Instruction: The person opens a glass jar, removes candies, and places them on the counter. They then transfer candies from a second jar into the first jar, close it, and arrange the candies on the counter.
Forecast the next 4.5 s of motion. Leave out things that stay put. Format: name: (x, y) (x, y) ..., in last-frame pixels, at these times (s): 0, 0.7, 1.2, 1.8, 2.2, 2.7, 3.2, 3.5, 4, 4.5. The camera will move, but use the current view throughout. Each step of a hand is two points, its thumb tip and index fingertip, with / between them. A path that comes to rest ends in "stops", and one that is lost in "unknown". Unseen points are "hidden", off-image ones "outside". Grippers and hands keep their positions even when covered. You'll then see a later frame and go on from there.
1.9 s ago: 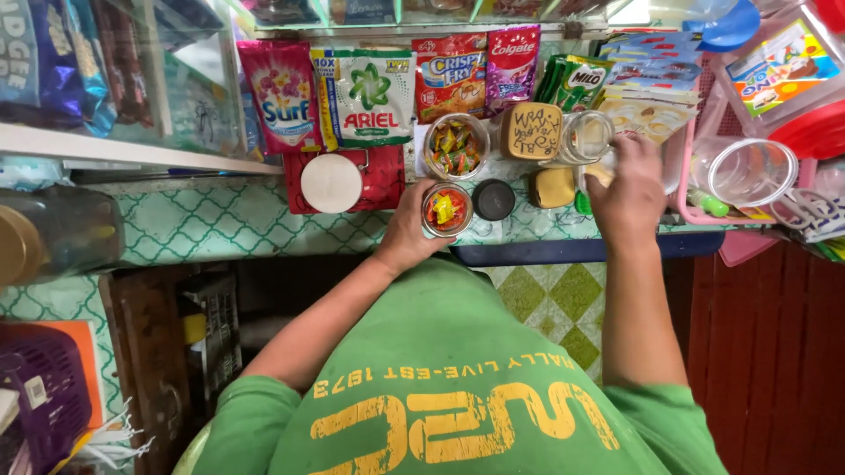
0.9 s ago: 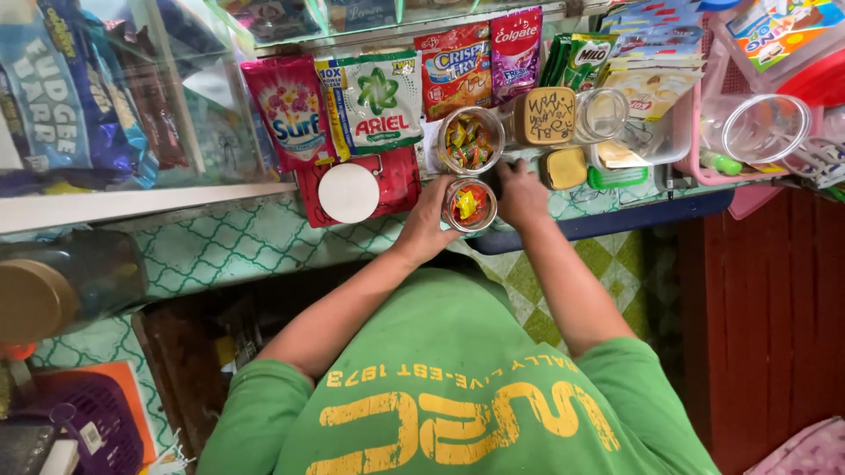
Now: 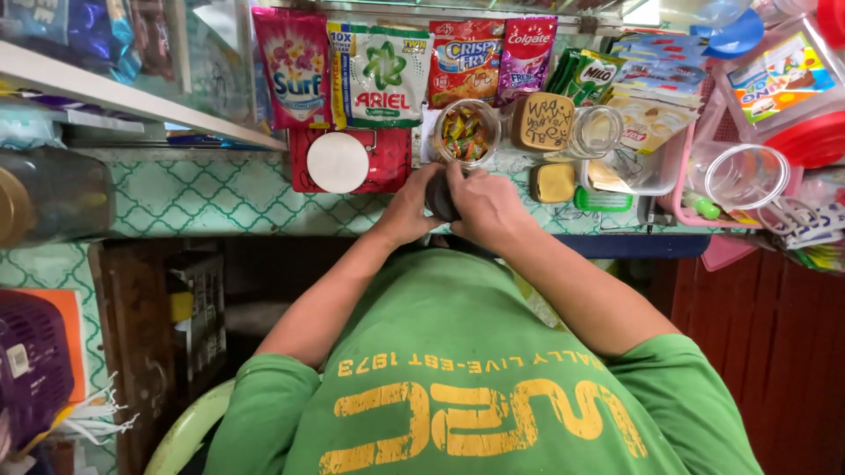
small glass jar of red and yellow candies: (444, 197) (443, 198) (447, 203) (382, 188) (449, 132) (461, 136) stops
round black lid: (442, 195) (442, 196) (447, 200) (370, 176) (456, 120) (474, 130) stops
large clear round jar: (465, 133) (465, 133) (465, 133) (459, 163) (486, 207) (483, 219) (489, 209) (469, 198) (456, 202) (452, 199)
bunch of colorful wrapped candies: (463, 135) (463, 135) (463, 135) (449, 173) (482, 214) (467, 228) (490, 217) (501, 182) stops
left hand: (452, 222)/(445, 165) (454, 221)/(446, 172) (456, 229)/(444, 170) (409, 213)/(346, 144) (480, 156)/(442, 91) (477, 172)/(444, 112) (492, 246)/(515, 187) (472, 231)/(476, 167) (462, 235)/(460, 171) (458, 239)/(434, 167)
right hand: (456, 229)/(454, 165) (429, 221)/(455, 165) (448, 230)/(442, 168) (466, 185)/(443, 145) (496, 246)/(480, 181) (502, 232)/(517, 169) (523, 173)/(489, 175) (518, 184)/(505, 185) (501, 212)/(524, 188) (502, 222)/(510, 207)

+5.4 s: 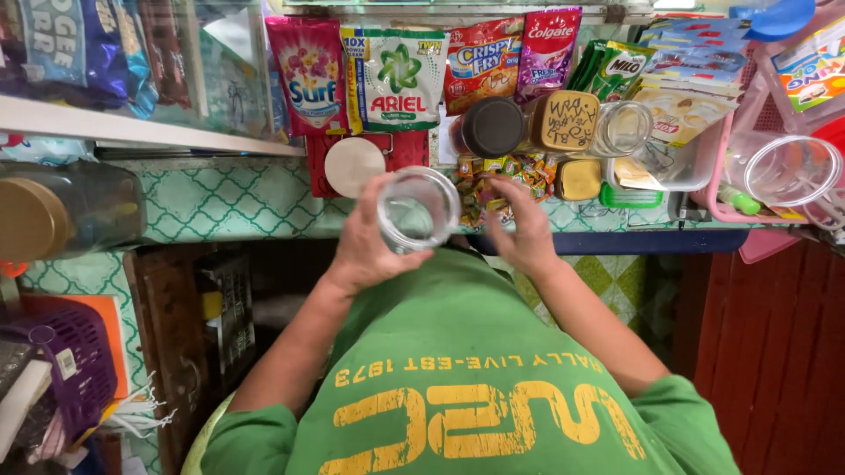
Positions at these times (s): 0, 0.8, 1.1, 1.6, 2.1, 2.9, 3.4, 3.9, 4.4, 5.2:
large clear round jar: (416, 211) (434, 230) (436, 233) (464, 216) (452, 209) (461, 211) (464, 210) (463, 211) (455, 205) (462, 208)
left hand: (436, 256)/(395, 172) (447, 264)/(418, 232) (450, 261)/(421, 239) (473, 243)/(454, 220) (465, 233)/(448, 203) (479, 237)/(454, 211) (479, 237)/(453, 211) (476, 237)/(452, 209) (469, 232)/(451, 210) (479, 236)/(454, 212)
right hand: (478, 224)/(477, 189) (460, 203)/(451, 197) (464, 193)/(454, 191) (496, 193)/(494, 189) (449, 225)/(444, 214) (478, 220)/(485, 186) (491, 189)/(495, 183) (515, 186)/(510, 190) (454, 227)/(447, 220) (589, 195)/(584, 163)

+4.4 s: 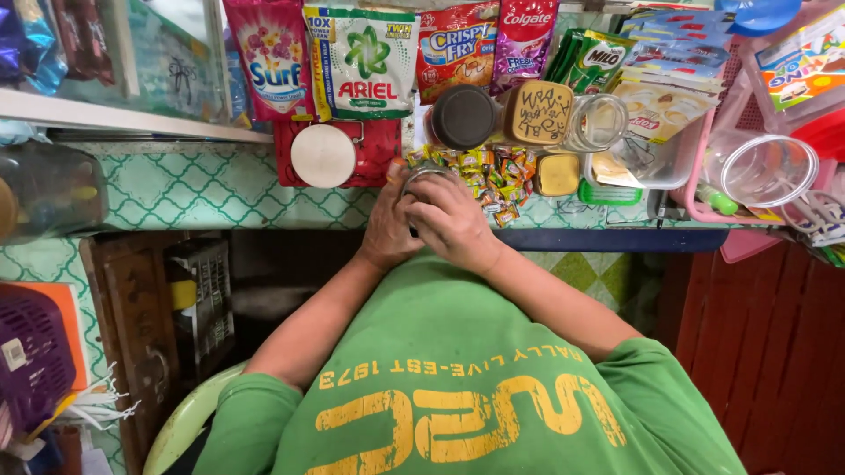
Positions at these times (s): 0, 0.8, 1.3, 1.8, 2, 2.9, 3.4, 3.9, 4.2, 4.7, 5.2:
large clear round jar: (425, 195) (432, 198) (432, 198) (432, 197) (433, 198) (431, 198) (431, 198) (440, 208) (435, 202) (436, 195) (429, 196)
plain tan square lid: (557, 174) (557, 172) (593, 193) (600, 120) stops
bunch of colorful wrapped candies: (494, 178) (494, 178) (494, 178) (494, 178) (494, 178) (494, 178) (494, 178) (494, 178) (494, 178) (480, 179) (431, 188)
left hand: (436, 223)/(415, 200) (445, 227)/(418, 201) (445, 227)/(416, 200) (442, 229)/(415, 199) (442, 229)/(415, 198) (376, 229)/(374, 212) (389, 226)/(382, 219) (458, 239)/(437, 182) (451, 233)/(439, 169) (454, 226)/(427, 158) (448, 224)/(419, 158)
right hand: (410, 216)/(404, 209) (563, 188)/(559, 155) (599, 219)/(594, 167) (619, 143)/(598, 79) (600, 155)/(600, 76) (542, 214)/(542, 198) (508, 203)/(525, 173) (480, 190)/(502, 151) (509, 174)/(518, 154) (485, 193)/(482, 167) (437, 194)/(434, 170)

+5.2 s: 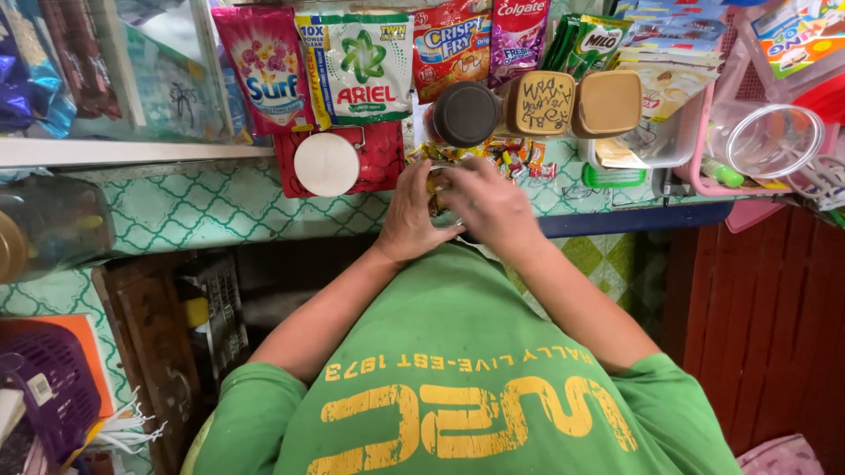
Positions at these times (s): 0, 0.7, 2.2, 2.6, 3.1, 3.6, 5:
large clear round jar: (440, 198) (447, 197) (441, 196) (443, 197) (443, 207) (444, 208) (424, 227)
bunch of colorful wrapped candies: (446, 193) (453, 196) hidden (443, 198) (443, 208) (444, 212) (420, 233)
left hand: (460, 224)/(428, 161) (468, 223)/(439, 167) (459, 220)/(419, 164) (465, 227)/(417, 163) (461, 237)/(425, 176) (464, 236)/(430, 178) (445, 261)/(404, 197)
right hand: (449, 196)/(444, 173) (477, 183)/(479, 152) (418, 213)/(420, 199) (479, 172)/(469, 166) (459, 184)/(454, 152) (469, 168)/(459, 155) (445, 185)/(426, 174)

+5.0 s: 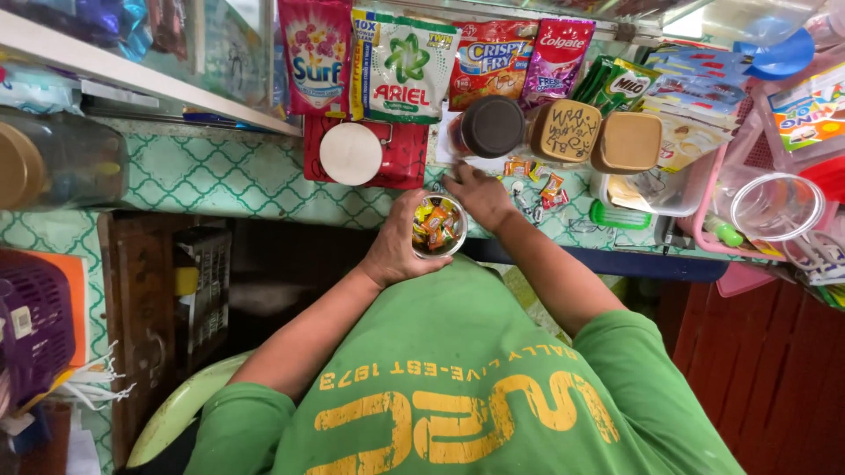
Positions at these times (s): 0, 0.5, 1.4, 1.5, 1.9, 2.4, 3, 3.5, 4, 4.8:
large clear round jar: (437, 226) (481, 205) (487, 202) (489, 201) (487, 203) (488, 202) (487, 201) (484, 205) (475, 201) (473, 203)
bunch of colorful wrapped candies: (436, 226) (478, 205) (486, 202) (487, 202) (486, 203) (487, 202) (486, 201) (476, 206) stops
left hand: (451, 262)/(424, 192) (489, 239)/(479, 172) (496, 236)/(487, 170) (496, 236)/(487, 170) (495, 235)/(488, 171) (495, 235)/(488, 171) (497, 233)/(488, 170) (493, 233)/(481, 166) (485, 234)/(469, 169) (483, 234)/(468, 168)
right hand: (460, 193)/(444, 180) (528, 190)/(527, 182) (519, 190)/(531, 182) (519, 191)/(530, 183) (629, 191)/(636, 186) (514, 209)/(557, 173) (544, 200)/(555, 188) (476, 216)/(474, 188) (509, 210)/(508, 167) (515, 199)/(529, 176)

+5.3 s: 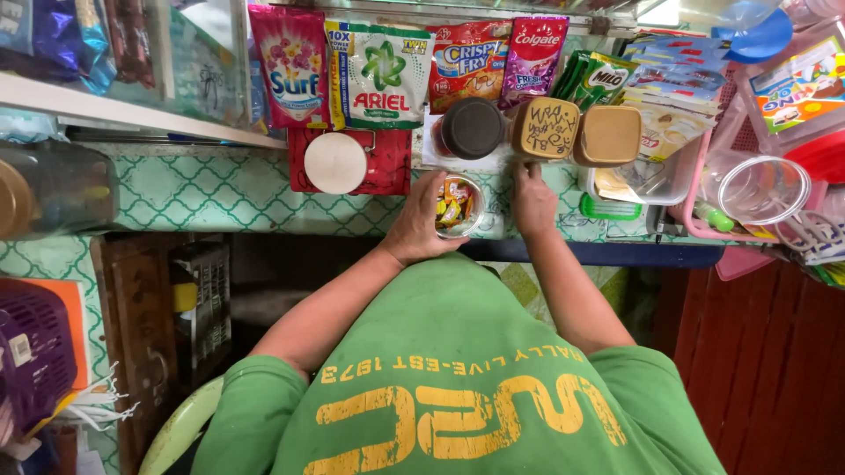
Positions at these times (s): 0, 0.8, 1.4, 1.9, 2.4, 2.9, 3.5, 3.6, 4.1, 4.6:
large clear round jar: (456, 206) (458, 207) (452, 212) (448, 211) (453, 218) (433, 216) (387, 212) (373, 212) (301, 237) (289, 231)
round white lid: (335, 164) (335, 164) (335, 164) (330, 163) (454, 215) (437, 213) (443, 202) (428, 203) (349, 240) (340, 233)
bunch of colorful wrapped candies: (454, 205) (455, 207) (450, 213) (445, 212) hidden hidden (368, 216) (356, 216) (285, 238) (273, 231)
left hand: (468, 237)/(446, 173) (468, 239)/(448, 173) (462, 252)/(451, 180) (360, 187)/(311, 139) (451, 253)/(464, 188) (421, 252)/(422, 182) (363, 223)/(361, 169) (340, 214)/(338, 164) (280, 191)/(320, 197) (255, 190)/(290, 182)
right hand: (518, 188)/(520, 169) (526, 191)/(521, 186) (482, 211)/(484, 181) (471, 222)/(481, 181) (471, 243)/(470, 180) (435, 246)/(439, 177) (409, 232)/(451, 152) (403, 217)/(436, 155) (327, 282)/(310, 227) (326, 274)/(312, 209)

